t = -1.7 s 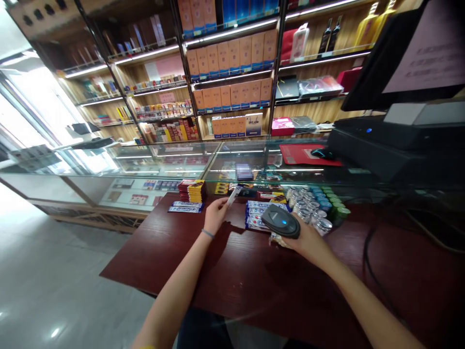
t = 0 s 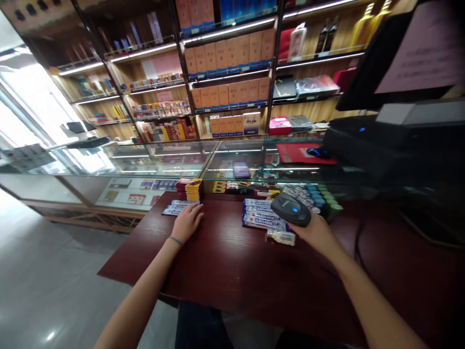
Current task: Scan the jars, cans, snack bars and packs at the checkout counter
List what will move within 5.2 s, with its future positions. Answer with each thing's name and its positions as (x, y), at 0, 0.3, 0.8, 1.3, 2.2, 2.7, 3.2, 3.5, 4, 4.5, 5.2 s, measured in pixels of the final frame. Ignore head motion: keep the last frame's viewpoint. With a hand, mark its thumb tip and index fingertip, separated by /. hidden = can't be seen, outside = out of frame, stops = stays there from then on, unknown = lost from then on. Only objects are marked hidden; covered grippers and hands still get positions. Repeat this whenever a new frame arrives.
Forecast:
black handheld barcode scanner: (291, 209) (302, 205) (313, 201) (304, 204) (276, 218) (276, 220) (278, 220) (279, 219) (290, 211) (303, 204) (303, 205)
blue and white snack bar: hidden hidden (271, 202) (257, 197) (241, 203) (203, 217) (181, 217) (181, 217) stops
left hand: (202, 213)/(204, 205) (245, 213)/(248, 203) (265, 209)/(270, 204) (249, 202)/(252, 201) (240, 206)/(241, 204) (195, 222)/(200, 216) (172, 222)/(180, 218) (173, 221)/(181, 218) (208, 221)/(212, 210) (268, 226)/(271, 217) (242, 203)/(246, 200)
right hand: (287, 220)/(287, 206) (298, 216)/(296, 204) (309, 213)/(308, 204) (298, 216)/(296, 204) (277, 231)/(275, 215) (275, 231)/(274, 214) (275, 230)/(274, 216) (276, 230)/(275, 215) (287, 222)/(286, 207) (300, 217)/(298, 205) (297, 216)/(299, 203)

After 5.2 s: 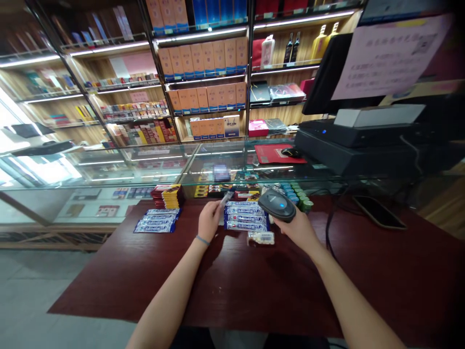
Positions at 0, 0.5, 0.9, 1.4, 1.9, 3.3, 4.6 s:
black handheld barcode scanner: (278, 205) (259, 221) (260, 219) (260, 220) (259, 221) (282, 205) (277, 206)
blue and white snack bar: (225, 201) (219, 209) (218, 208) (164, 224) (150, 233) stops
blue and white snack bar: hidden hidden hidden hidden hidden (242, 204) (223, 210)
left hand: (222, 206)/(225, 203) (222, 208)/(224, 206) (219, 206)/(221, 203) (164, 227)/(170, 222) (150, 236)/(155, 232) (244, 218)/(247, 208) (221, 205)/(224, 208)
right hand: (273, 216)/(275, 202) (260, 233)/(256, 215) (261, 231)/(257, 214) (259, 230)/(257, 214) (256, 233)/(257, 217) (279, 217)/(278, 204) (273, 219)/(273, 206)

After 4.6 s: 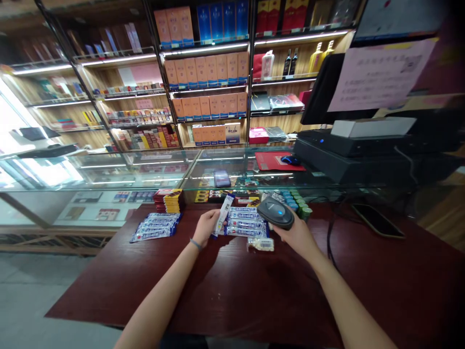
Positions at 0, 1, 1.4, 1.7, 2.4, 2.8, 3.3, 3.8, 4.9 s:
black handheld barcode scanner: (276, 212) (258, 226) (257, 227) (256, 227) (265, 220) (274, 213) (284, 211) (284, 209) (259, 224)
blue and white snack bar: (223, 215) (212, 214) (174, 216) (165, 218) (167, 217) (161, 217) stops
blue and white snack bar: hidden hidden hidden hidden hidden hidden (246, 213) (243, 208) (220, 214)
left hand: (221, 210)/(225, 213) (214, 213)/(212, 209) (168, 222)/(172, 215) (158, 221)/(163, 217) (162, 217)/(167, 213) (202, 214)/(207, 206) (243, 225)/(246, 220) (235, 216)/(237, 210) (220, 215)/(218, 211)
right hand: (272, 225)/(273, 212) (258, 239)/(255, 220) (257, 238)/(256, 221) (256, 238)/(255, 222) (263, 229)/(265, 221) (272, 224)/(273, 214) (282, 224)/(283, 218) (281, 221)/(282, 215) (260, 235)/(259, 219)

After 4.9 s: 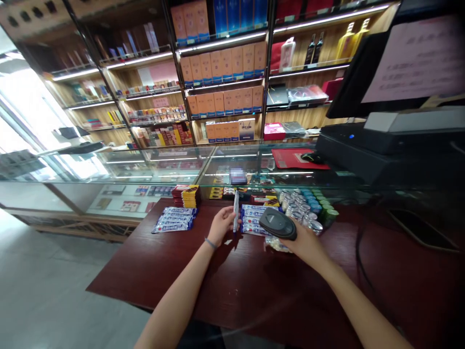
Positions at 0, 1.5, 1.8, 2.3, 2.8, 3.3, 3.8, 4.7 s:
black handheld barcode scanner: (278, 224) (287, 227) (299, 230) (309, 227) (321, 237) (284, 214) (254, 239) (264, 229)
small clear jar with silver lid: (275, 244) (275, 244) (275, 244) (275, 244) (280, 243) (221, 209) (218, 215) (208, 208)
blue and white snack bar: (236, 211) (184, 214) (177, 213) stops
left hand: (237, 212)/(235, 208) (175, 217)/(182, 208) (189, 214)/(193, 206) (249, 221)/(253, 215) (270, 246)/(274, 238) (213, 200)/(216, 197) (215, 203)/(217, 200) (212, 210)/(207, 202)
right hand: (279, 235)/(278, 219) (284, 236)/(286, 221) (295, 240)/(298, 226) (308, 241)/(308, 228) (321, 250)/(321, 235) (281, 224)/(283, 210) (261, 248)/(257, 232) (267, 238)/(266, 227)

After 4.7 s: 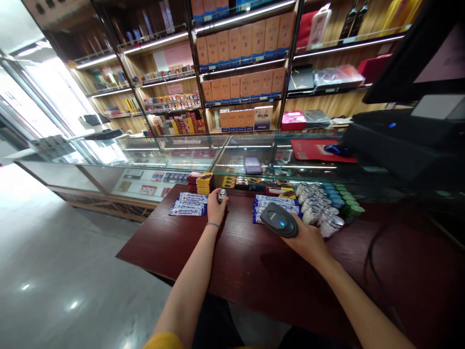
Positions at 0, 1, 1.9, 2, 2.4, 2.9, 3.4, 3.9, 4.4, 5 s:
black handheld barcode scanner: (279, 220) (284, 222) (342, 186) (350, 180) (365, 170) (331, 194) (304, 209) (279, 222) stops
small clear jar with silver lid: (222, 196) (222, 184) stops
blue and white snack bar: hidden hidden hidden hidden hidden (281, 202) (258, 189) (231, 204) (230, 200) (193, 200)
left hand: (226, 199)/(221, 190) (226, 190)/(221, 177) (228, 187)/(225, 175) (232, 187)/(231, 176) (275, 210)/(279, 201) (276, 210)/(279, 205) (253, 196)/(253, 193) (232, 202)/(234, 205) (229, 198)/(233, 199) (190, 205)/(194, 200)
right hand: (282, 229)/(282, 218) (288, 230)/(285, 217) (330, 198)/(333, 187) (342, 193)/(346, 180) (367, 182)/(369, 173) (349, 191)/(336, 185) unknown

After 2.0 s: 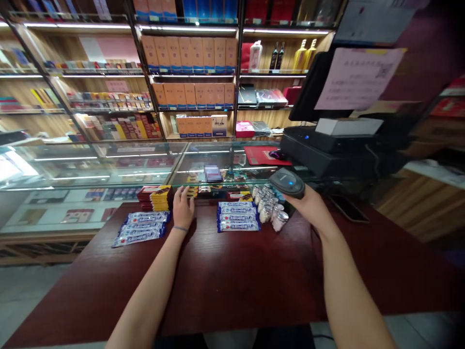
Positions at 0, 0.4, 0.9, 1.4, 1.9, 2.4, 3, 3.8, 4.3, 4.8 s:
black handheld barcode scanner: (288, 182) (296, 174) (277, 195) (259, 211) (241, 228) (241, 229) (242, 230) (260, 213) (285, 208) (280, 204)
blue and white snack bar: hidden hidden (241, 207) (219, 199) (193, 218) (192, 215) (147, 222) stops
left hand: (193, 198)/(191, 187) (236, 216)/(239, 206) (237, 215)/(240, 210) (215, 206)/(214, 203) (194, 216)/(197, 218) (190, 212)/(195, 212) (142, 229)/(148, 221) (178, 216)/(182, 206) (242, 231)/(242, 219) (231, 215)/(230, 210)
right hand: (284, 194)/(285, 182) (298, 183)/(298, 175) (288, 191)/(279, 187) unknown

